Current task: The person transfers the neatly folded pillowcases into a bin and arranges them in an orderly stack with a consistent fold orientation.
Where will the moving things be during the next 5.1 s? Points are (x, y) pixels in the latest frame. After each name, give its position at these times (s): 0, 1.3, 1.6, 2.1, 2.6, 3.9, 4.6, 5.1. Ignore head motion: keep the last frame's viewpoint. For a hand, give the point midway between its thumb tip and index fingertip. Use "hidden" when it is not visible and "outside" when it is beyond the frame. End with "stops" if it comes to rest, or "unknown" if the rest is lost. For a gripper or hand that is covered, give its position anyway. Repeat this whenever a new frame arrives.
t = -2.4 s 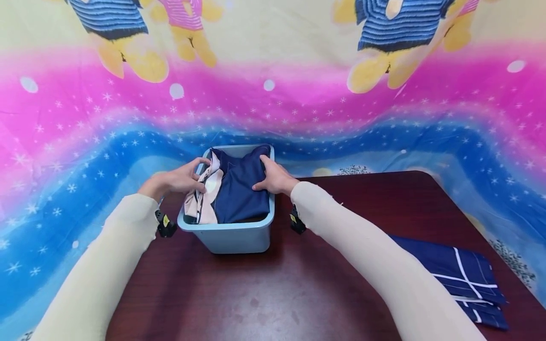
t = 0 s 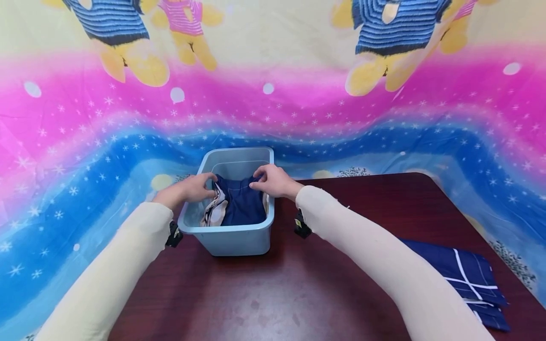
navy pillowcase with white stripes: (454, 282) (454, 282) (454, 282) (454, 282) (454, 282) (454, 282) (454, 282) (439, 281)
left hand: (219, 187) (246, 188) (254, 189) (266, 195) (281, 201) (304, 220) (308, 226) (317, 237)
right hand: (254, 182) (279, 188) (290, 192) (317, 199) (341, 206) (392, 234) (409, 249) (408, 253)

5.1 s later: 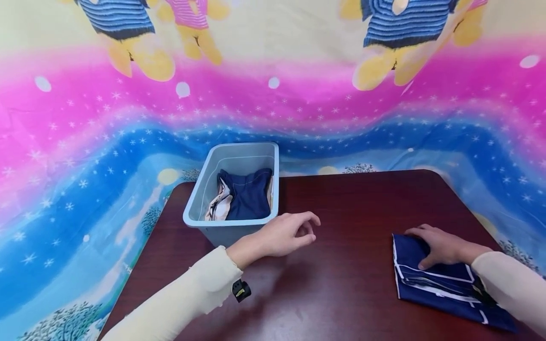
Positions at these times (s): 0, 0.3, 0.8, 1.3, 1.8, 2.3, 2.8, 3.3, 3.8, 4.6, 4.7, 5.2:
navy pillowcase with white stripes: (445, 281) (441, 276) (423, 265) (401, 255) (380, 245) (373, 241) (373, 243) (376, 247) (370, 249) (366, 246) (366, 247) (365, 251)
left hand: (321, 234) (326, 242) (323, 244) (319, 245) (318, 245) (320, 249) (328, 251) (338, 252) (339, 244) stops
right hand: (415, 253) (411, 250) (403, 239) (392, 230) (382, 223) (379, 221) (390, 226) (389, 230) (383, 237) (382, 239) (382, 238) (384, 245)

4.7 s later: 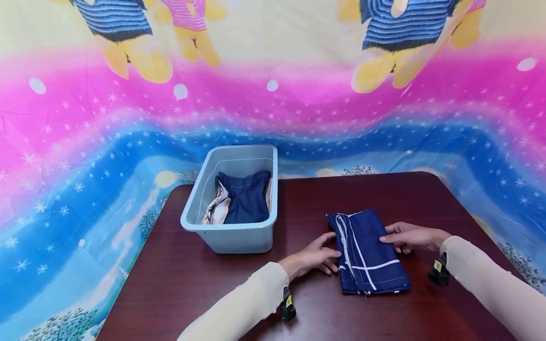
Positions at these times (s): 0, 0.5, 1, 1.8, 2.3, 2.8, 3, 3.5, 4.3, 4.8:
navy pillowcase with white stripes: (367, 252) (365, 253) (364, 255) (366, 256) (366, 257) (366, 256) (367, 257) (363, 253) (359, 247) (357, 243)
left hand: (343, 245) (341, 247) (345, 252) (342, 246) (341, 247) (341, 246) (341, 246) (336, 244) (333, 237) (330, 233)
right hand: (381, 241) (383, 248) (383, 250) (384, 250) (385, 250) (384, 245) (383, 243) (381, 238) (379, 231) (378, 227)

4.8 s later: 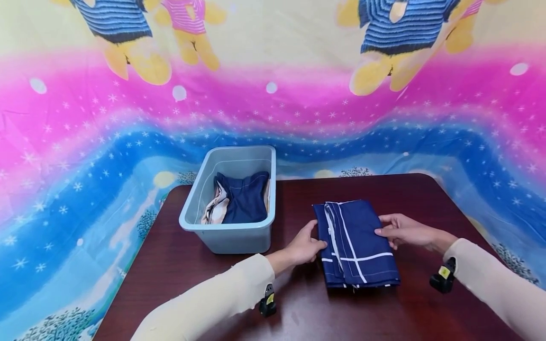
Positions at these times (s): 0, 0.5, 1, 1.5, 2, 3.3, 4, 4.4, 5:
navy pillowcase with white stripes: (355, 243) (353, 239) (350, 234) (346, 225) (339, 214) (303, 199) (283, 190) (271, 185) (259, 183)
left hand: (328, 233) (324, 226) (321, 222) (317, 210) (307, 197) (275, 183) (255, 174) (244, 169) (233, 168)
right hand: (376, 227) (374, 222) (373, 216) (369, 207) (362, 198) (328, 183) (311, 173) (302, 167) (291, 165)

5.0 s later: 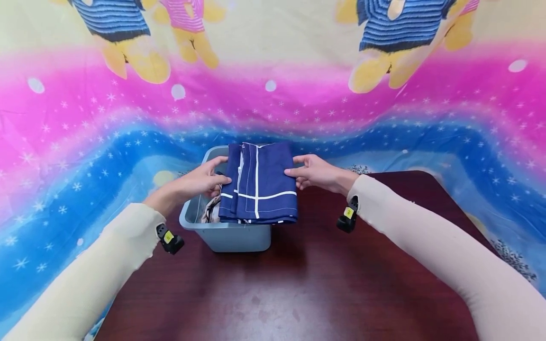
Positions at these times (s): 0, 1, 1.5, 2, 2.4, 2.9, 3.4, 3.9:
navy pillowcase with white stripes: (258, 182) (242, 180) (238, 177) (238, 180) (238, 184) (236, 187) stops
left hand: (232, 167) (218, 165) (216, 162) (218, 168) (218, 172) (215, 178) (215, 181) (216, 183)
right hand: (290, 164) (272, 165) (268, 162) (267, 165) (266, 169) (263, 174) (262, 177) (262, 179)

